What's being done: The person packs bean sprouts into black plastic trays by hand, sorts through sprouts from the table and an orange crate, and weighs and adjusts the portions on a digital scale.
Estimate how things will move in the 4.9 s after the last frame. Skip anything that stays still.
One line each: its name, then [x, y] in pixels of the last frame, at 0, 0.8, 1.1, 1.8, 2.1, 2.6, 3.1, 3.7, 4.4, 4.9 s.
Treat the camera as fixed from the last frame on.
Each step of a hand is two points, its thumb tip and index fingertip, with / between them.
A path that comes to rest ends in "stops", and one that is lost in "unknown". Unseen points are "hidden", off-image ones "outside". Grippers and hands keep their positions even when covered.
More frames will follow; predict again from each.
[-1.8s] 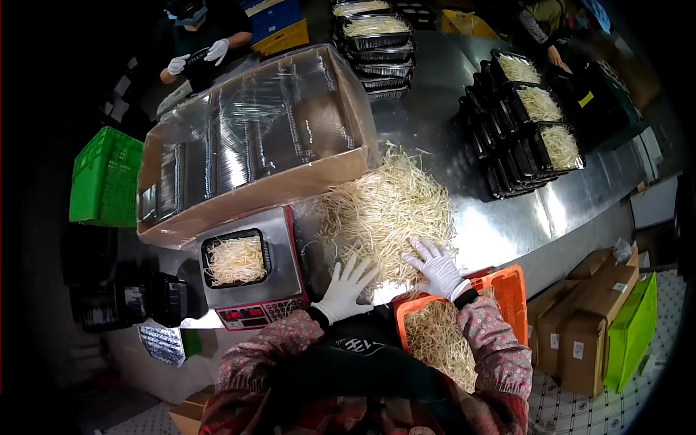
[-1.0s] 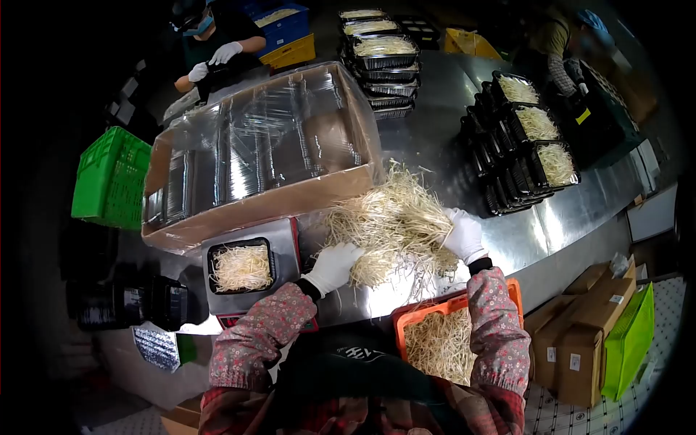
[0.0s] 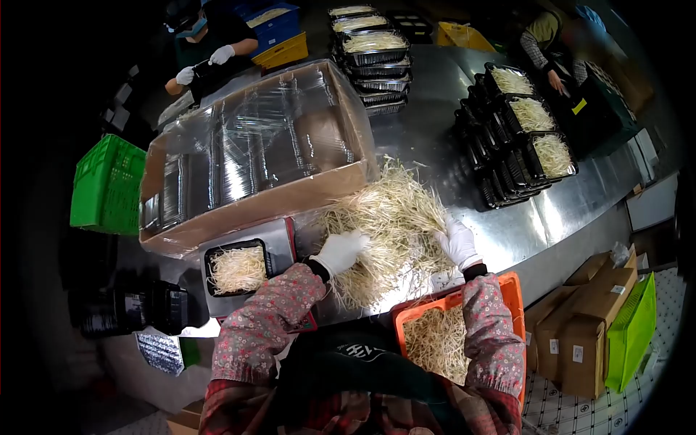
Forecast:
small handful of bean sprouts: [381, 252] [363, 248] [367, 240] [225, 274] [237, 272] [293, 246] [213, 267] [283, 255] [240, 276] [187, 296]
left hand: [354, 250]/[360, 245] [301, 316]/[304, 300] [218, 281]/[211, 261] [211, 271]/[203, 251] [229, 272]/[225, 255] [217, 271]/[216, 256] [189, 266]/[184, 247] [212, 273]/[207, 255] [256, 288]/[241, 261] [240, 290]/[213, 251]
right hand: [434, 232]/[440, 218] [366, 261]/[376, 231] [367, 250]/[378, 229] [240, 280]/[223, 250] [259, 269]/[250, 248] [323, 246]/[320, 219] [249, 257]/[234, 236] [316, 254]/[313, 235] [271, 271]/[268, 258] [218, 261]/[217, 252]

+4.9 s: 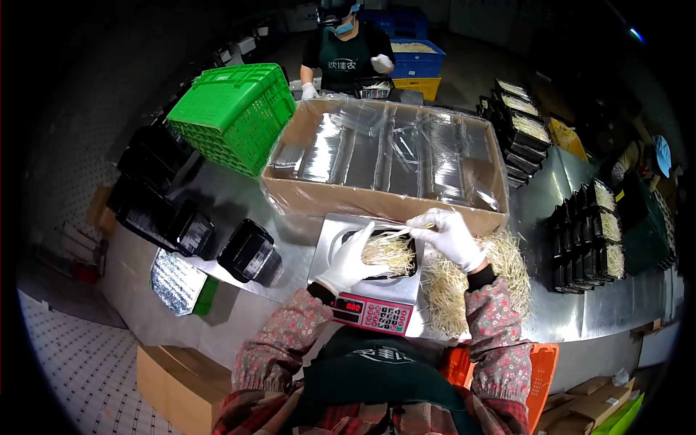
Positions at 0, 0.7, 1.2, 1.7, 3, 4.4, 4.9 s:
black plastic tray: [381, 253] [381, 253] [381, 253] [381, 253] [378, 254] [377, 254] [543, 301]
clear plastic lid: hidden hidden hidden [469, 148] [378, 252] [376, 252] [545, 301]
left hand: [385, 269]/[374, 224] [392, 255]/[389, 243] [387, 251]/[388, 232] [302, 206]/[338, 208] [348, 237]/[352, 234] [373, 275]/[381, 280] [417, 266]/[422, 269]
right hand: [413, 233]/[411, 225] [377, 244]/[389, 228] [487, 181]/[491, 179] [506, 177]/[501, 171] [403, 231]/[403, 235] [359, 238]/[368, 218] [546, 318]/[543, 315]

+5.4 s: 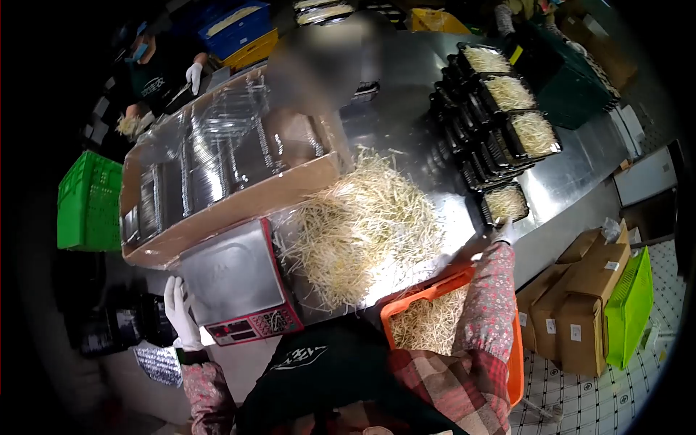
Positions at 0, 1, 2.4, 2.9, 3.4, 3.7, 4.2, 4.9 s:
black plastic tray: hidden [152, 285] [205, 273] stops
bunch of bean sprouts: hidden hidden [354, 242] [358, 244] [345, 253] [365, 240] [340, 249] [371, 222]
left hand: [176, 288]/[173, 278] [168, 308]/[163, 305] [339, 262]/[350, 219] [340, 263]/[343, 228] [316, 251]/[343, 233] [331, 259]/[351, 231] [334, 261]/[340, 261] [176, 295]/[161, 292]
right hand: [515, 213]/[509, 215] [328, 294]/[319, 269] [373, 262]/[367, 217] [387, 243]/[376, 224] [413, 223]/[418, 208] [380, 242]/[395, 206] [340, 286]/[357, 229] [369, 238]/[388, 207]

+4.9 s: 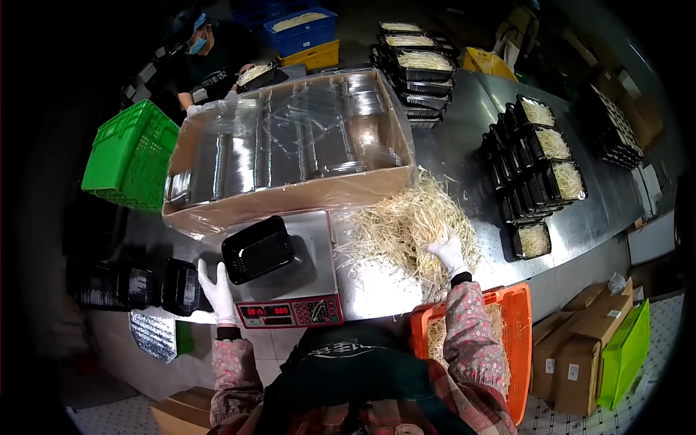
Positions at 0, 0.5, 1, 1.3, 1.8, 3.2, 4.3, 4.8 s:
black plastic tray: [258, 250] [296, 211] [302, 246] [291, 256] [285, 263] stops
clear plastic lid: hidden hidden hidden hidden hidden hidden [370, 125] [276, 267]
bunch of bean sprouts: [427, 234] [378, 227] [285, 251] [305, 245] [288, 263] stops
left hand: [220, 265]/[202, 259] [266, 225]/[252, 200] [275, 246]/[268, 229] [280, 265]/[267, 241] [230, 248]/[226, 229] [302, 274]/[286, 240] [258, 247]/[251, 229] [246, 285]/[238, 252]
right hand: [424, 246]/[442, 224] [391, 248]/[402, 205] [290, 250]/[270, 230] [281, 275]/[267, 245] [322, 240]/[312, 197] [278, 248]/[291, 249] [392, 108]/[392, 106] [316, 248]/[315, 205]

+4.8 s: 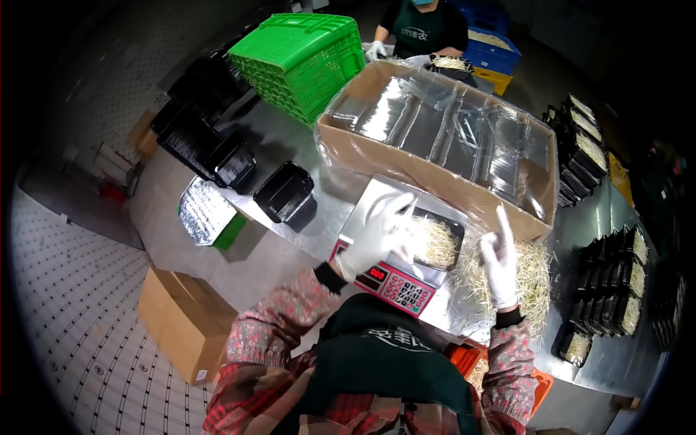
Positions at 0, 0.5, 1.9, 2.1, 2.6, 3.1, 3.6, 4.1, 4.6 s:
black plastic tray: [427, 239] [422, 237] [463, 250] [497, 312] [584, 348] stops
black plastic tray: hidden hidden hidden hidden hidden hidden [289, 191] [291, 192] [323, 174]
clear plastic lid: [448, 237] [422, 235] [462, 249] [496, 311] [583, 348] [590, 347] stops
bunch of bean sprouts: [428, 241] [421, 239] [460, 250] [493, 311] [581, 348] [590, 345] stops
left hand: [409, 235]/[413, 202] [394, 217]/[392, 208] [423, 250]/[418, 245] [471, 284]/[474, 277] [493, 255]/[495, 244] [294, 212]/[287, 206] [277, 202]/[275, 200] [282, 207]/[280, 199] [325, 201]/[323, 195]
right hand: [482, 243]/[498, 210] [450, 220]/[461, 208] [473, 287]/[478, 291] [509, 320]/[515, 304] [582, 357]/[580, 357] [556, 306]/[566, 304] [494, 270]/[507, 250] [532, 268]/[551, 258] [518, 293]/[526, 280]

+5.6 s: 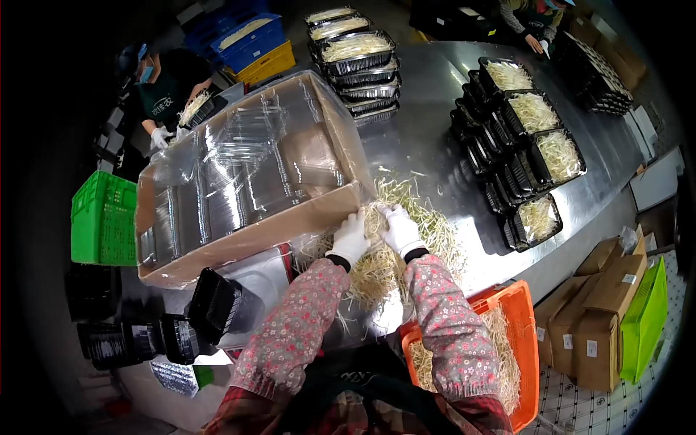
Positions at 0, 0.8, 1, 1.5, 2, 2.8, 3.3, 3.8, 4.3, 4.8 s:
black plastic tray: [215, 306] [215, 306] [215, 306] [215, 306] [215, 306] [215, 306] [215, 306] [215, 306] [224, 297] [286, 290]
bunch of bean sprouts: [375, 226] [375, 259] [379, 258] [377, 262] [389, 249] [392, 247] [387, 264] [373, 256] [384, 247] [280, 291]
left hand: [370, 236]/[361, 210] [338, 276]/[340, 251] [340, 275]/[341, 249] [349, 285]/[354, 253] [353, 290]/[367, 273] [377, 252]/[379, 233] [354, 283]/[374, 259] [200, 333]/[180, 323] [209, 321]/[197, 308] [250, 297]/[237, 271]
right hand: [377, 230]/[380, 204] [410, 269]/[411, 249] [419, 263]/[418, 239] [394, 276]/[405, 230] [412, 251]/[413, 225] [409, 253]/[408, 237] [403, 256]/[411, 236] [377, 272]/[393, 229] [385, 264]/[398, 235] [295, 300]/[281, 271]

